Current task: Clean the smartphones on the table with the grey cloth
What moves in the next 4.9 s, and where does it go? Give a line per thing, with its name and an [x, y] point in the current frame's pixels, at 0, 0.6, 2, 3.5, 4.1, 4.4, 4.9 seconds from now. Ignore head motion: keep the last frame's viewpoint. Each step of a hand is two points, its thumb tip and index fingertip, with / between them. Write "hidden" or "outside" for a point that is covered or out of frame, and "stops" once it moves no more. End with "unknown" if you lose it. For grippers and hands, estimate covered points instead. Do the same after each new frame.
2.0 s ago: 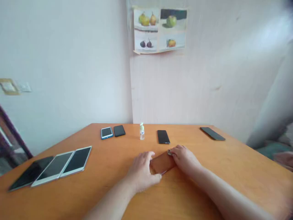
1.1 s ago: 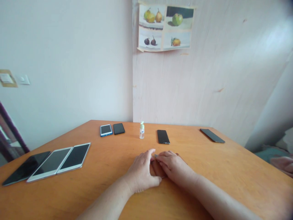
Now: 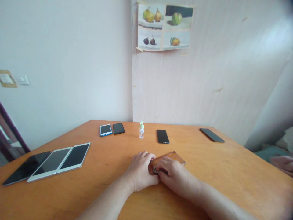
grey cloth: [156, 170] [161, 169] [167, 160] hidden hidden hidden [171, 157]
left hand: [157, 178]/[156, 163] [158, 177]/[155, 161] [159, 178]/[155, 162] [157, 176]/[155, 157] [157, 175]/[155, 161] [157, 175]/[155, 161] [158, 169]/[157, 164]
right hand: [163, 172]/[158, 174] [167, 171]/[161, 172] [172, 161]/[168, 164] [159, 169]/[152, 159] [171, 167]/[165, 165] [174, 170]/[169, 170] [175, 157]/[171, 160]

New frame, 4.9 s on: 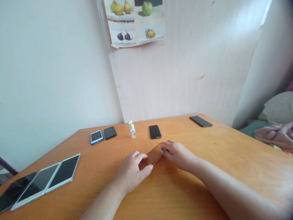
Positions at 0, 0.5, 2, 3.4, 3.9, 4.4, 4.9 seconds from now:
grey cloth: [163, 152] [151, 153] hidden [172, 157] [169, 155] [165, 152] [164, 153]
translucent brown phone case: [155, 155] [155, 150] [161, 155] [157, 162] stops
left hand: [151, 166]/[150, 161] [148, 158]/[150, 163] [154, 176]/[148, 152] [157, 180]/[151, 156] stops
right hand: [166, 151]/[163, 154] [159, 155]/[152, 156] unknown

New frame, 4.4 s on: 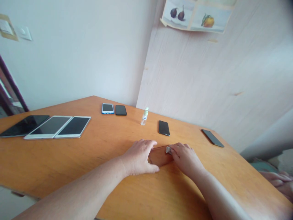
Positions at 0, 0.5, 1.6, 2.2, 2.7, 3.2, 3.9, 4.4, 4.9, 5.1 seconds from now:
grey cloth: [168, 150] [167, 150] [170, 152] [161, 158] [183, 150] [178, 156] stops
translucent brown phone case: [161, 156] [160, 156] [161, 156] [159, 155] [158, 148] [155, 148] stops
left hand: [157, 170]/[158, 147] [156, 170]/[157, 146] [157, 171]/[157, 147] [157, 170]/[156, 148] [153, 161]/[152, 143] [153, 146]/[146, 145] [159, 167]/[152, 145] [158, 168]/[153, 144] [157, 169]/[153, 142] [157, 168]/[153, 140]
right hand: [171, 151]/[167, 152] [170, 152]/[167, 151] [172, 154]/[169, 155] [167, 159]/[163, 160] [182, 145]/[181, 148] [176, 139]/[176, 144] [157, 124]/[165, 122] [160, 126]/[167, 122] unknown

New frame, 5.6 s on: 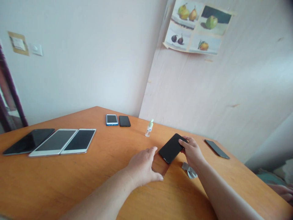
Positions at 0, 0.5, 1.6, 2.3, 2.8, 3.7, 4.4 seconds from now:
black smartphone: [172, 149] [163, 159] [164, 159] [167, 156] [168, 158] [164, 159] [168, 142]
left hand: [162, 181]/[157, 149] [161, 180]/[159, 152] [164, 179]/[159, 163] [162, 174]/[159, 155] [160, 141]/[163, 139] [156, 140]/[159, 136] [151, 138]/[154, 147]
right hand: [179, 140]/[181, 138] [168, 148]/[170, 146] [168, 150]/[171, 152] [172, 142]/[173, 148] [168, 141]/[164, 140] [164, 144]/[161, 146] [177, 134]/[177, 139]

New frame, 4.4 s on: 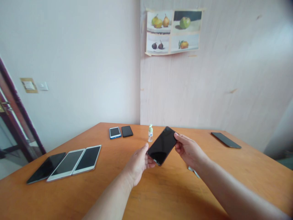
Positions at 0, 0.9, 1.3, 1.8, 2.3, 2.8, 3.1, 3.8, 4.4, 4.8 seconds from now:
black smartphone: [163, 146] [164, 141] [163, 142] [163, 143] [164, 149] [159, 144] [161, 144] [166, 140] [221, 142] [242, 152]
left hand: [149, 144]/[156, 152] [157, 152]/[157, 152] [158, 156]/[156, 151] [156, 151]/[154, 150] [156, 153]/[159, 154] [153, 150]/[155, 148] [158, 152]/[158, 147] [165, 164]/[162, 151] [162, 162]/[160, 158] [160, 160]/[158, 158]
right hand: [174, 135]/[176, 140] [178, 134]/[179, 136] [177, 134]/[177, 137] [177, 134]/[178, 138] [177, 134]/[177, 140] [166, 143]/[165, 145] [160, 148]/[161, 146] [163, 146]/[170, 138] [220, 148]/[230, 142] [242, 158]/[255, 155]

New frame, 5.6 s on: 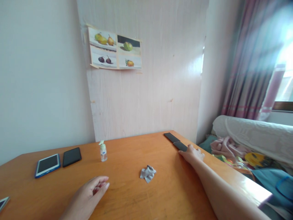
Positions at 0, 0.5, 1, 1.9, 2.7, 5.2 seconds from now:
left hand: [109, 183]/[110, 180] [109, 183]/[109, 180] [109, 182]/[109, 180] [100, 182]/[102, 182] [85, 174]/[81, 170] [84, 160]/[81, 157]
right hand: [180, 151]/[187, 149] [180, 149]/[186, 146] [163, 149]/[164, 152] [145, 160]/[152, 168] [145, 160]/[152, 167] [143, 165]/[151, 170]

